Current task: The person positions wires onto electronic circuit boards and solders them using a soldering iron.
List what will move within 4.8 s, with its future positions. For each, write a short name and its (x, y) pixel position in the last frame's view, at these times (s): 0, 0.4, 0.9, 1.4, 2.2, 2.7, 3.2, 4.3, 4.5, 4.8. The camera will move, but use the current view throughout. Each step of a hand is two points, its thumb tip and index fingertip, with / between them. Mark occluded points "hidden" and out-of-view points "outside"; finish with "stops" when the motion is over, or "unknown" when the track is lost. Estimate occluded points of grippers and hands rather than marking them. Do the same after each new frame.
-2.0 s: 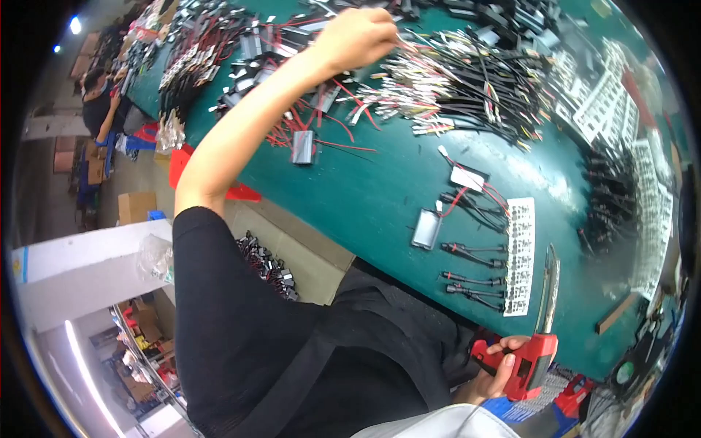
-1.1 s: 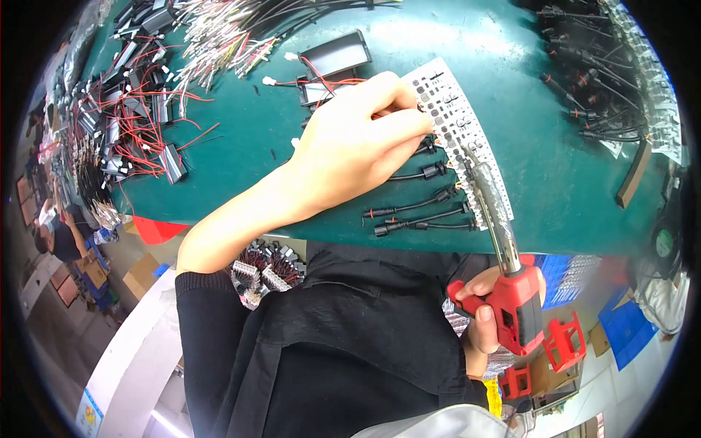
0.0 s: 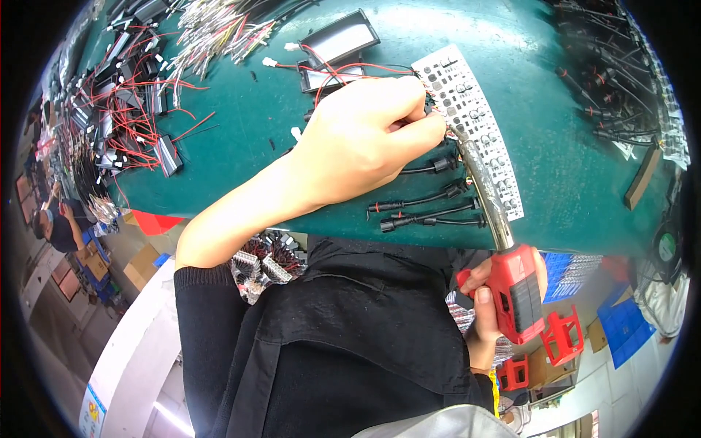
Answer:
red soldering gun: (513, 279) (518, 283) (523, 289) (518, 289) (508, 279) (531, 281) (538, 273) (525, 311) (515, 307) (507, 296)
right hand: (478, 296)/(531, 249) (480, 295)/(538, 247) (487, 300)/(552, 251) (484, 299)/(546, 251) (472, 290)/(528, 246) (501, 291)/(519, 255) (508, 282)/(555, 238) (497, 321)/(539, 277) (482, 312)/(537, 268) (473, 304)/(529, 265)

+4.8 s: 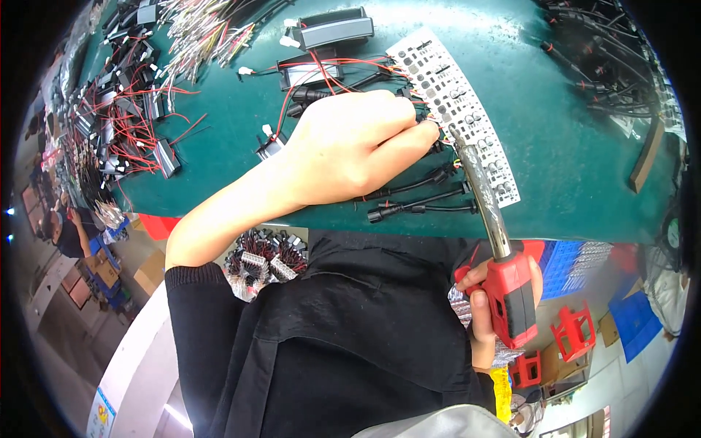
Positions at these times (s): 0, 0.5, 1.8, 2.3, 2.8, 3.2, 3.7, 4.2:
red soldering gun: (508, 287) (514, 288) (519, 289) (528, 286) (546, 272) (546, 290) (550, 314) (523, 305)
left hand: (409, 137)/(430, 130) (411, 138)/(430, 130) (430, 142)/(440, 130) (426, 139)/(430, 127) (348, 143)/(343, 136) (207, 124)/(198, 120) (310, 100)/(308, 81) (438, 145)/(437, 138)
right hand: (472, 296)/(531, 253) (476, 295)/(534, 248) (483, 302)/(538, 254) (496, 297)/(527, 251) (517, 284)/(550, 243) (515, 290)/(543, 252) (523, 313)/(536, 287) (488, 317)/(543, 273)

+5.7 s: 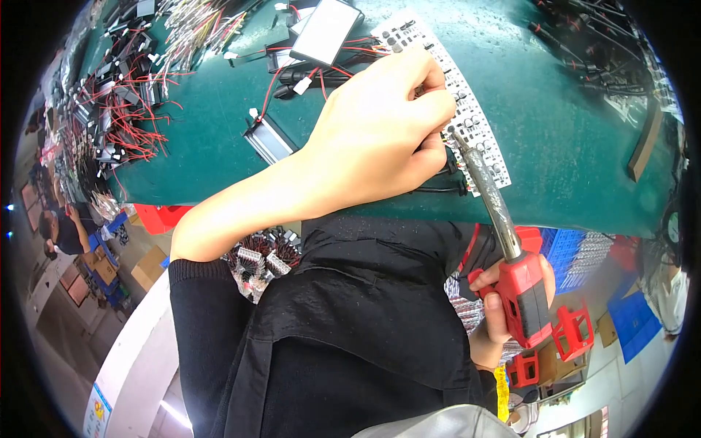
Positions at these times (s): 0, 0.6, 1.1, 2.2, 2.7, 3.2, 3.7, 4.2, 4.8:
red soldering gun: (520, 287) (519, 284) (553, 278) (551, 277) (551, 274) (549, 289) (530, 313) (517, 310) (513, 302)
metal housing with red wires: hidden hidden hidden (130, 112) (140, 101) (155, 87) (305, 120) stops
left hand: (427, 126)/(431, 118) (426, 127)/(430, 117) (442, 143)/(441, 125) (136, 51)/(137, 42) (137, 71)/(135, 64) (113, 87)/(127, 72) (428, 150)/(439, 142) (422, 156)/(422, 155) (424, 152)/(425, 152)
right hand: (487, 303)/(539, 256) (485, 297)/(536, 245) (531, 283)/(543, 247) (526, 283)/(552, 243) (525, 281)/(543, 246) (520, 298)/(529, 267) (501, 325)/(558, 277) (478, 321)/(535, 279) (473, 313)/(529, 277)

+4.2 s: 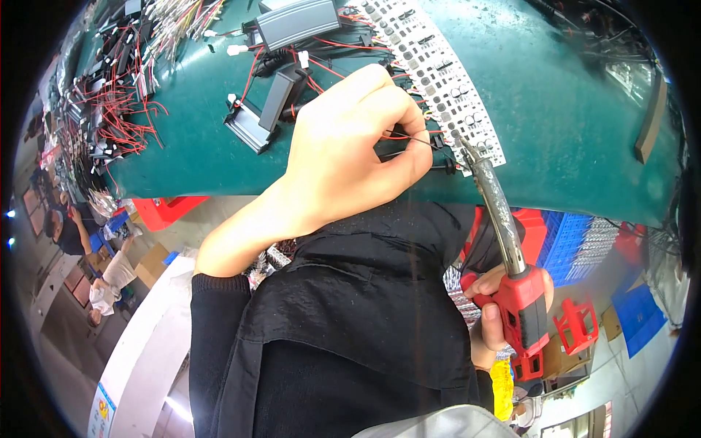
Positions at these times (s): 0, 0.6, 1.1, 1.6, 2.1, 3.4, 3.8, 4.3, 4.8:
red soldering gun: (521, 300) (517, 291) (515, 287) (525, 296) (543, 307) (528, 291) (534, 295) (533, 290) (543, 278)
left hand: (411, 131)/(410, 129) (413, 126)/(413, 124) (413, 124)/(411, 122) (412, 132)/(419, 119) (401, 162)/(419, 149) (416, 120)/(410, 119) (416, 119)/(414, 119) (415, 117)/(413, 114) (413, 132)/(418, 116)
right hand: (479, 312)/(541, 265) (474, 304)/(535, 263) (470, 305)/(529, 261) (486, 304)/(546, 257) (506, 313)/(567, 264) (492, 306)/(547, 259) (494, 309)/(555, 257) (499, 303)/(554, 248) (516, 283)/(540, 248)

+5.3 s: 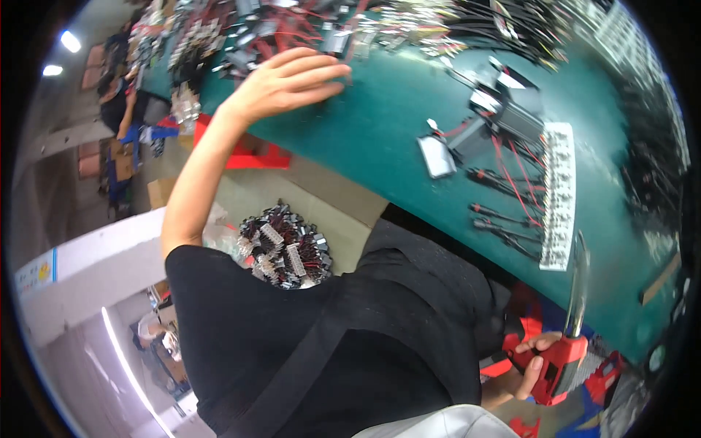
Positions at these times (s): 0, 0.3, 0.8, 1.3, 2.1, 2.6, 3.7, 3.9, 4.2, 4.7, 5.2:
red soldering gun: (559, 361) (552, 367) (543, 377) (529, 370) (527, 366) (524, 365) (528, 366) (526, 364) (526, 363) (537, 371) (553, 388)
white circuit board strip with cables: (559, 195) (559, 195) (559, 195) (559, 195) (559, 195) (559, 195) (559, 195) (559, 195) (559, 195) (559, 195) (550, 222)
left hand: (308, 88)/(334, 82) (317, 14)/outside (514, 234)/(537, 241) (518, 231)/(538, 237) (524, 233)/(540, 239) (526, 234)/(540, 237) (529, 239)/(539, 237) (529, 239)/(540, 237) (530, 239)/(539, 236) (533, 239)/(540, 236) (554, 195)/(581, 195)
right hand: (537, 357)/(553, 339) (531, 363)/(541, 346) (524, 380)/(557, 356) (499, 371)/(549, 355) (495, 366)/(544, 348) (496, 367)/(542, 352) (498, 368)/(548, 351) (495, 365)/(543, 349) (497, 362)/(543, 347) (512, 371)/(561, 354) (534, 384)/(551, 367)

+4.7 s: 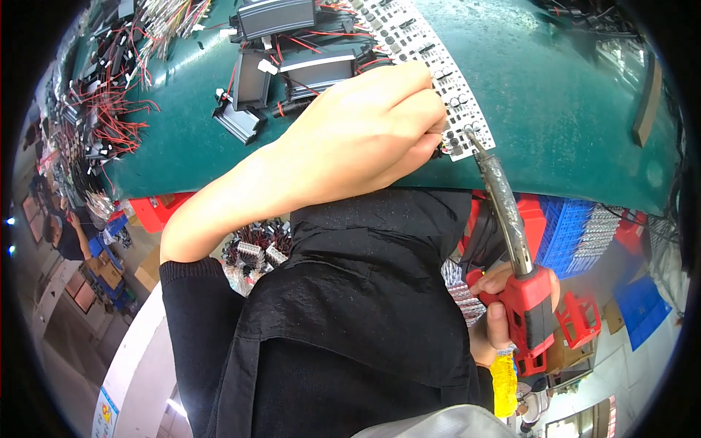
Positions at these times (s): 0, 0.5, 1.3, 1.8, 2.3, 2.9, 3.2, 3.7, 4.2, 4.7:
red soldering gun: (527, 300) (563, 308) (608, 369) (595, 207) (616, 258) (515, 188) (569, 224) (463, 223) (449, 224) (439, 216)
white circuit board strip with cables: (436, 66) (437, 98) outside (343, 60) (343, 60) (332, 51) (364, 78) (337, 71) stops
black cable with colored wire ends: hidden hidden hidden hidden (208, 15) (191, 120) (198, 124) (211, 142) (209, 136) (208, 135)
left hand: (426, 133)/(430, 125) (408, 61)/(452, 36) outside (245, 53)/(244, 42) (185, 52)/(180, 49) (259, 67)/(246, 53) (254, 68)/(247, 64) (270, 94)/(259, 98) (272, 87)/(253, 94) (273, 89)/(251, 95)
right hand: (489, 311)/(555, 264) (535, 311)/(552, 280) (607, 358)/(628, 339) (591, 217)/(603, 155) (594, 278)/(620, 209) (488, 227)/(519, 108) (543, 250)/(583, 149) (415, 255)/(476, 149) (403, 256)/(443, 163) (401, 248)/(433, 160)

